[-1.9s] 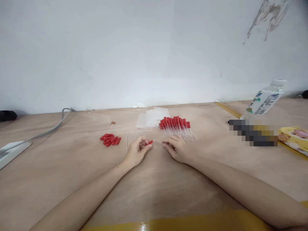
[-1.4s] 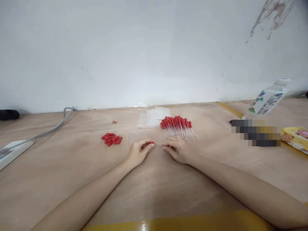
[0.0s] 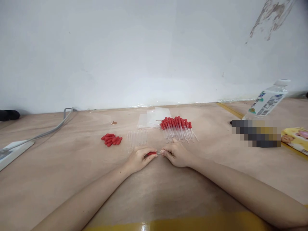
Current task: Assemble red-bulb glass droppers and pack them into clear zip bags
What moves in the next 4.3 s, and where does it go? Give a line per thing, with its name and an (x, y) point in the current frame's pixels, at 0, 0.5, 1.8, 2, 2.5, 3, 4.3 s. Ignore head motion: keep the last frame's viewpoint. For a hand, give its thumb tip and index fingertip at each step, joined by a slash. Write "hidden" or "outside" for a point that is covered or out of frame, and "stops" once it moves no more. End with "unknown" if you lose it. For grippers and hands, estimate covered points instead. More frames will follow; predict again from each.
red rubber bulb: (152, 153) (172, 118) hidden hidden hidden hidden hidden
clear glass dropper tube: (160, 153) (176, 123) hidden hidden hidden hidden hidden
red rubber bulb: hidden hidden hidden (101, 133) (142, 137) (152, 143) (152, 153)
clear glass dropper tube: hidden hidden (150, 133) (157, 136) (166, 141) (161, 144) (160, 152)
left hand: (156, 155)/(157, 153) (152, 153)/(155, 145) (113, 128)/(109, 132) (115, 133)/(109, 135) (142, 137)/(138, 138) (153, 145)/(149, 144) (157, 155)/(158, 154)
right hand: (162, 151)/(165, 158) (177, 125)/(181, 131) (154, 138)/(154, 137) (163, 141)/(164, 141) (170, 144)/(164, 142) (167, 148)/(162, 146) (164, 152)/(165, 154)

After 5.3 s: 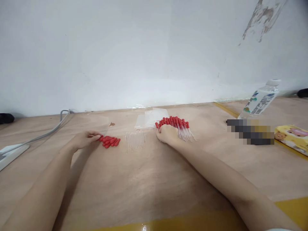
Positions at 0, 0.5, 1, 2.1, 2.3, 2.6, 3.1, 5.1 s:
red rubber bulb: hidden hidden (94, 128) (151, 147) (150, 147) (151, 149) (151, 154) hidden
clear glass dropper tube: hidden (145, 140) (143, 134) (160, 147) (158, 147) (158, 149) (159, 152) hidden
pile of red rubber bulbs: (110, 141) (110, 141) (110, 141) (110, 141) (110, 141) (110, 141) (110, 141) (122, 139)
left hand: (102, 137)/(102, 135) (103, 140)/(101, 137) (97, 131)/(95, 127) (153, 149)/(155, 148) (152, 148)/(154, 147) (153, 151)/(155, 151) (155, 155)/(156, 154) (128, 141)/(128, 134)
right hand: (159, 131)/(162, 133) (146, 136)/(149, 137) (145, 134)/(148, 136) (164, 150)/(162, 149) (163, 150)/(160, 149) (164, 150)/(160, 150) (164, 152)/(162, 153) (142, 138)/(145, 139)

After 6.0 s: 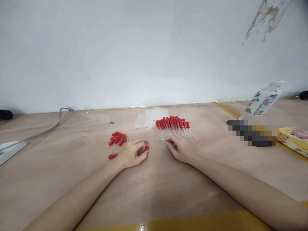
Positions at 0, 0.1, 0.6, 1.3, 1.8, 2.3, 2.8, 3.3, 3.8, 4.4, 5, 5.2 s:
red rubber bulb: (146, 148) (145, 153) (147, 146) (147, 147) (147, 149) (148, 152) (153, 134) (153, 125) stops
clear glass dropper tube: (163, 140) (162, 140) (159, 144) (156, 148) (156, 149) (156, 150) (158, 140) (154, 132) (153, 133) (151, 135) stops
red rubber bulb: (113, 156) (113, 156) (113, 156) (113, 156) (113, 156) (113, 156) (113, 160) (114, 163) (116, 164) (148, 149) (146, 145) (147, 145)
clear glass dropper tube: hidden hidden hidden (155, 142) (155, 142) (155, 142) (155, 142) (155, 142) (154, 151) (157, 148) (155, 146) (155, 145)
left hand: (147, 152)/(144, 154) (150, 155)/(144, 159) (147, 148)/(149, 144) (149, 146)/(151, 147) (151, 150)/(153, 150) (152, 153)/(153, 153) (145, 144)/(141, 140) (117, 161)/(118, 154) (124, 161)/(121, 160) (151, 149)/(151, 149) (149, 146)/(149, 146) (149, 146)/(149, 145)
right hand: (168, 143)/(166, 143) (168, 144)/(166, 144) (167, 147)/(165, 147) (162, 150)/(160, 152) (164, 148)/(163, 150) (161, 150)/(162, 155) (162, 143)/(164, 148) (155, 131)/(158, 133) (154, 150)/(159, 151) (164, 149)/(165, 150) (163, 148)/(158, 148) (163, 147)/(157, 147)

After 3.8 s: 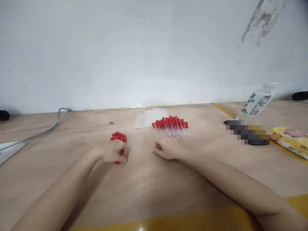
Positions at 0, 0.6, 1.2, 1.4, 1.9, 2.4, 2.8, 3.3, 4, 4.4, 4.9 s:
red rubber bulb: (118, 162) (149, 147) (147, 144) (148, 144) (148, 148) (149, 150) (148, 147) (148, 150) (158, 123) hidden hidden
clear glass dropper tube: (154, 150) (158, 147) (155, 145) (156, 144) (156, 147) (157, 149) (158, 146) (157, 149) (160, 129) hidden hidden
left hand: (125, 161)/(122, 160) (151, 149)/(151, 149) (149, 146)/(149, 145) (149, 145)/(149, 145) (150, 149)/(151, 150) (152, 151)/(152, 152) (152, 149)/(152, 149) (152, 152)/(152, 151) (145, 144)/(142, 140) (138, 139)/(133, 137) (118, 131)/(115, 132)
right hand: (154, 150)/(159, 150) (163, 148)/(165, 150) (163, 147)/(158, 147) (163, 146)/(157, 146) (162, 147)/(158, 151) (164, 148)/(161, 150) (164, 146)/(161, 147) (159, 150)/(159, 152) (158, 128)/(160, 134) (153, 130)/(157, 133) (143, 133)/(148, 134)

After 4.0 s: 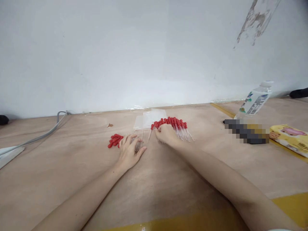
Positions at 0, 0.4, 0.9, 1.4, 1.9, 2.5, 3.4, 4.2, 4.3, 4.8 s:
red rubber bulb: hidden hidden (112, 133) (117, 136) (147, 147) (148, 149) (150, 153) (150, 156) (150, 154) (158, 127)
clear glass dropper tube: (143, 137) (143, 137) (142, 138) (148, 136) (159, 145) (157, 147) (158, 152) (158, 155) (158, 153) (161, 132)
left hand: (145, 146)/(141, 142) (137, 141)/(132, 139) (117, 133)/(114, 135) (123, 144)/(119, 146) (148, 149)/(146, 149) (151, 151)/(150, 147) (153, 154)/(154, 155) (155, 157)/(155, 156) (154, 156)/(155, 154) (123, 131)/(121, 126)
right hand: (157, 129)/(159, 135) (152, 131)/(156, 134) (142, 135)/(147, 136) (153, 140)/(153, 138) (166, 147)/(161, 144) (164, 149)/(160, 148) (164, 151)/(161, 152) (161, 154)/(162, 156) (160, 153)/(161, 156) (162, 134)/(163, 139)

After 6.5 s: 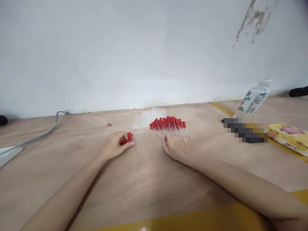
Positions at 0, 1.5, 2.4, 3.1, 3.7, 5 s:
red rubber bulb: (124, 141) (146, 148) (147, 147) (148, 153) (162, 126) hidden
clear glass dropper tube: (161, 139) (155, 150) (157, 146) (155, 152) (166, 130) hidden
left hand: (133, 143)/(126, 142) (148, 148)/(150, 148) (151, 149)/(151, 145) (152, 155)/(153, 152) (133, 138)/(133, 135) (131, 139)/(126, 139)
right hand: (165, 140)/(167, 141) (159, 152)/(157, 154) (162, 147)/(161, 147) (159, 152)/(157, 153) (165, 131)/(166, 135) (136, 146)/(140, 146)

